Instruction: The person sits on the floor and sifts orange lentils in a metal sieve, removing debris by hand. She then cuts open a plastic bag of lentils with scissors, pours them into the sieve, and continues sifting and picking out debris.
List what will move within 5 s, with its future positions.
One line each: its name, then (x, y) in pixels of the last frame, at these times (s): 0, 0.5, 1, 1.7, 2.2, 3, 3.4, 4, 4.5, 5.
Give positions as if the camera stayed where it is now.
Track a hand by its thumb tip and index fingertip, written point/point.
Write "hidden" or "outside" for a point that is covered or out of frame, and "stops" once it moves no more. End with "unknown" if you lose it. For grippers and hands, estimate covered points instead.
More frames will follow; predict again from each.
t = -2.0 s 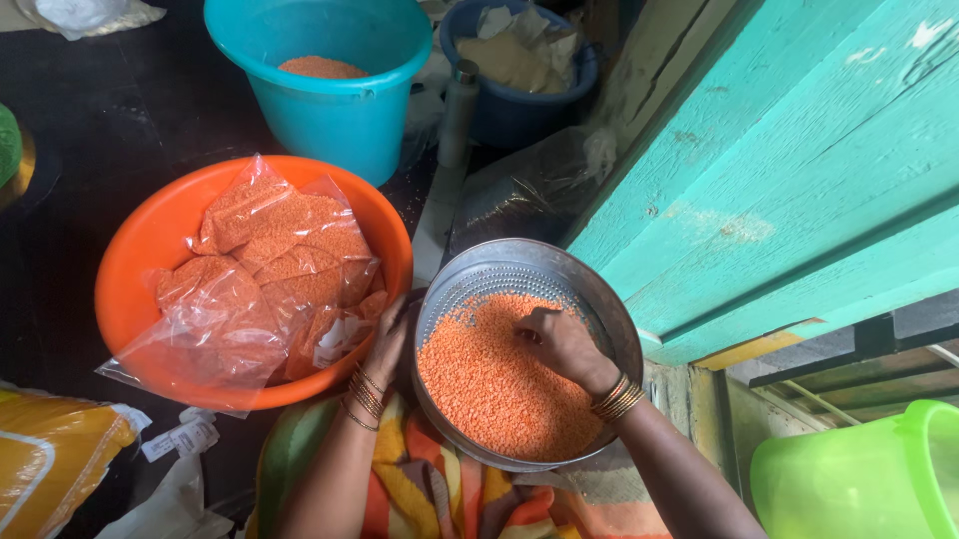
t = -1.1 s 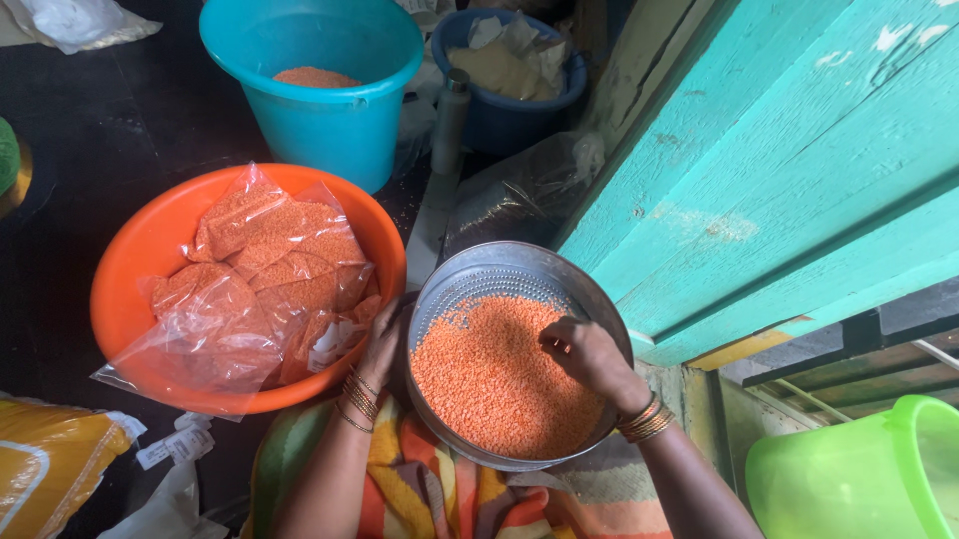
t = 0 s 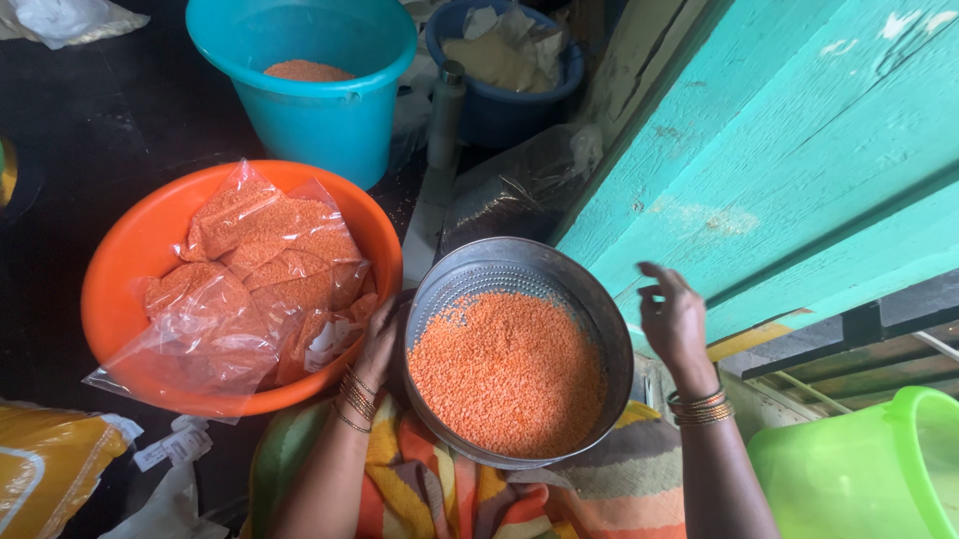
right hand: (647, 286)/(635, 266) (508, 324)/(509, 318) (537, 321)/(524, 323) (557, 364)/(543, 355) (525, 402)/(508, 391) (589, 369)/(560, 343) (521, 438)/(483, 431) (586, 426)/(580, 440) (587, 395)/(569, 395) (448, 418)/(428, 410)

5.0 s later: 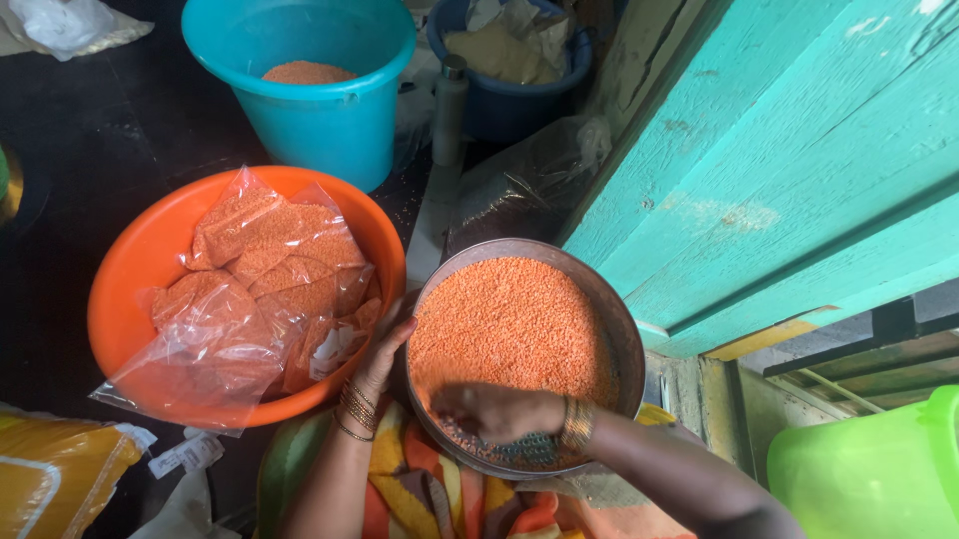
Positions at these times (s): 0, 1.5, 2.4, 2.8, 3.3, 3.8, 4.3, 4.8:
left hand: (414, 322)/(429, 291) (413, 315)/(427, 292) (411, 312)/(426, 291) (412, 312)/(427, 290) (413, 315)/(426, 294) (413, 316)/(427, 296) (390, 330)/(385, 302) (357, 353)/(358, 323)
right hand: (449, 424)/(430, 416) (575, 319)/(566, 296) (586, 350)/(565, 322) (498, 386)/(469, 374) (440, 334)/(433, 322) (478, 349)/(473, 342) (709, 353)/(697, 343) (663, 374)/(656, 358)

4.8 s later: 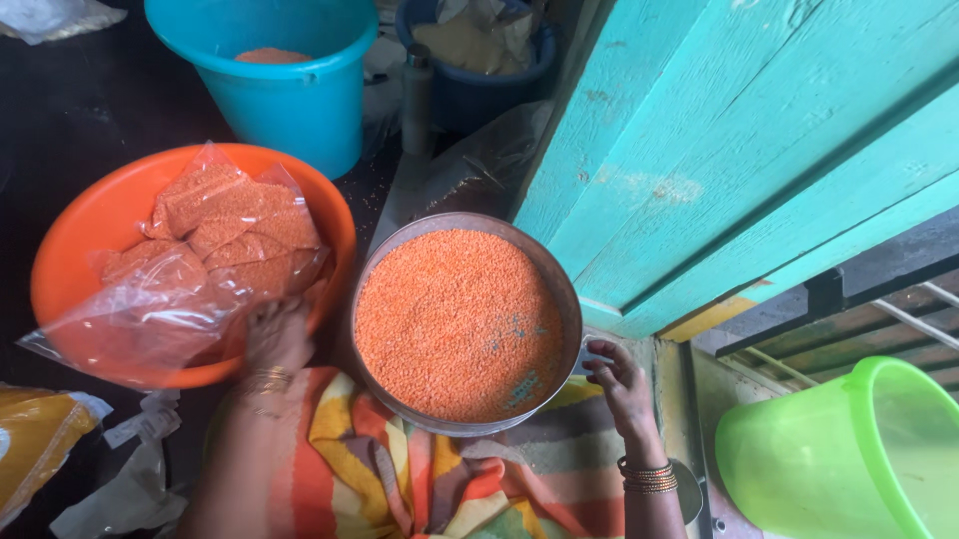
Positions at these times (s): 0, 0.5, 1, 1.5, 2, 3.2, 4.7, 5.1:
round metal sieve with lentils: (466, 323) (468, 337) (418, 335) (478, 335) (518, 336) (451, 343) (513, 338) (433, 347)
orange basin with lentil packets: (193, 265) (164, 274) stops
left hand: (302, 335)/(306, 307) (321, 349)/(307, 325) (316, 340)/(327, 332) (379, 335)/(386, 323) (425, 323)/(416, 305) (343, 341)/(361, 336) (416, 335)/(425, 325) (322, 353)/(340, 351)
right hand: (595, 363)/(591, 348) (591, 316)/(573, 306) (529, 342)/(534, 295) (585, 342)/(591, 296) (611, 350)/(612, 314) (564, 351)/(564, 314) (609, 347)/(615, 320) (545, 361)/(555, 333)

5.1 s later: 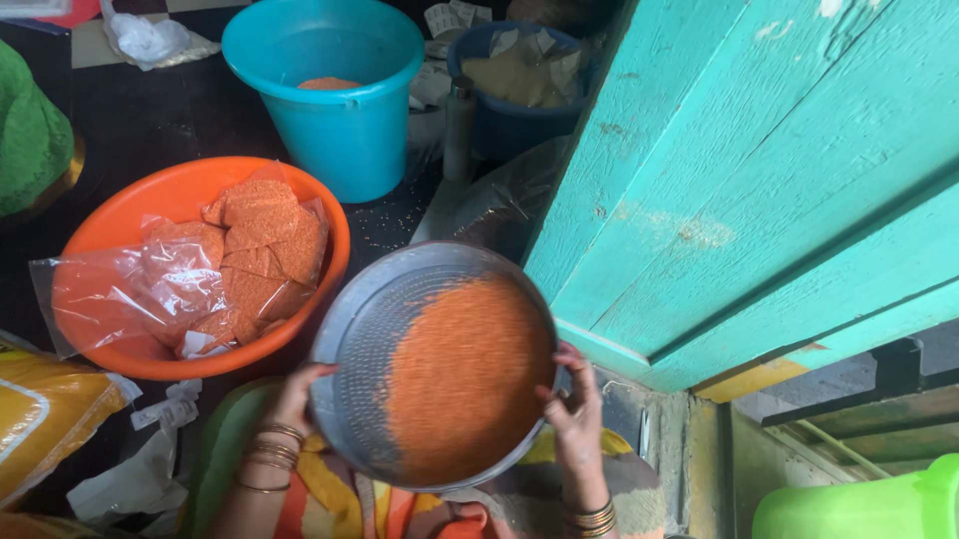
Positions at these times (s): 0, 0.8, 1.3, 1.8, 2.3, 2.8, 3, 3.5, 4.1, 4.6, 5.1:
round metal sieve with lentils: (433, 365) (427, 367) (491, 368) (464, 363) (459, 367) (467, 364) (472, 368) (481, 371) (471, 370) stops
left hand: (328, 361)/(347, 361) (323, 359)/(342, 361) (395, 358)/(414, 357) (359, 353)/(365, 328) (366, 292)/(384, 293) (359, 290)/(382, 293) (356, 286)/(375, 289) (369, 294)/(383, 288) (367, 294)/(387, 298) (363, 289)/(384, 294) (372, 292)/(390, 302)
right hand: (543, 391)/(557, 363) (542, 395)/(557, 361) (603, 398)/(611, 361) (578, 388)/(588, 360) (567, 386)/(567, 355) (407, 324)/(400, 310) (399, 317)/(396, 306) (417, 297)/(419, 293) (430, 287)/(419, 285) (433, 297)/(428, 289) (448, 255)/(436, 248)

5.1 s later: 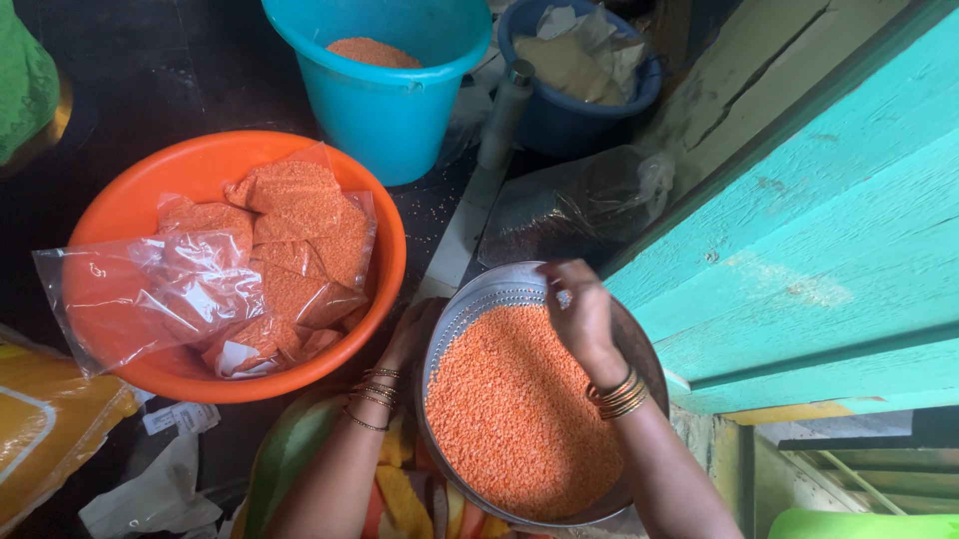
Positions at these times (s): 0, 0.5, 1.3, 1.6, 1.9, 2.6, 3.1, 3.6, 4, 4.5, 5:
left hand: (441, 302)/(456, 312) (440, 301)/(457, 312) (438, 301)/(456, 308) (435, 299)/(459, 313) (444, 323)/(453, 286) (439, 314)/(456, 290) (437, 312)/(453, 292) (438, 311)/(451, 291) stops
right hand: (548, 280)/(537, 271) (467, 349)/(467, 339) (488, 326)/(474, 313) (525, 285)/(515, 273) (596, 261)/(608, 231) (585, 397)/(585, 385) (583, 388)/(583, 374) (708, 379)/(705, 355) (625, 430)/(613, 411) (546, 414)/(508, 387) (580, 352)/(579, 348)

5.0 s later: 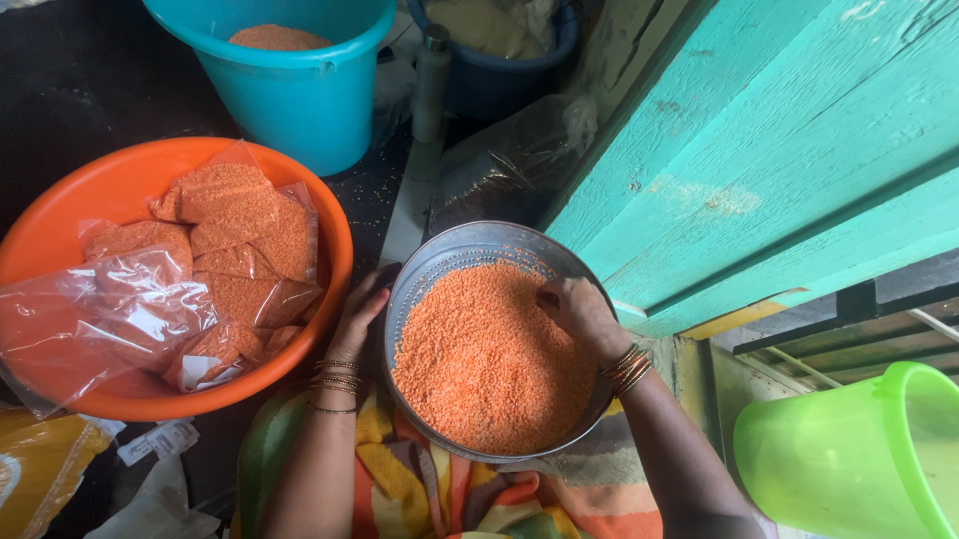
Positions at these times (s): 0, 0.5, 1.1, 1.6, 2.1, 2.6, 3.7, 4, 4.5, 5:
right hand: (541, 300)/(540, 297) (555, 287)/(551, 281) (601, 367)/(585, 364) (523, 348)/(498, 329) (455, 351)/(418, 330) (558, 294)/(554, 289) (481, 325)/(449, 319) (558, 332)/(541, 304) (490, 395)/(460, 395) (509, 289)/(485, 252)

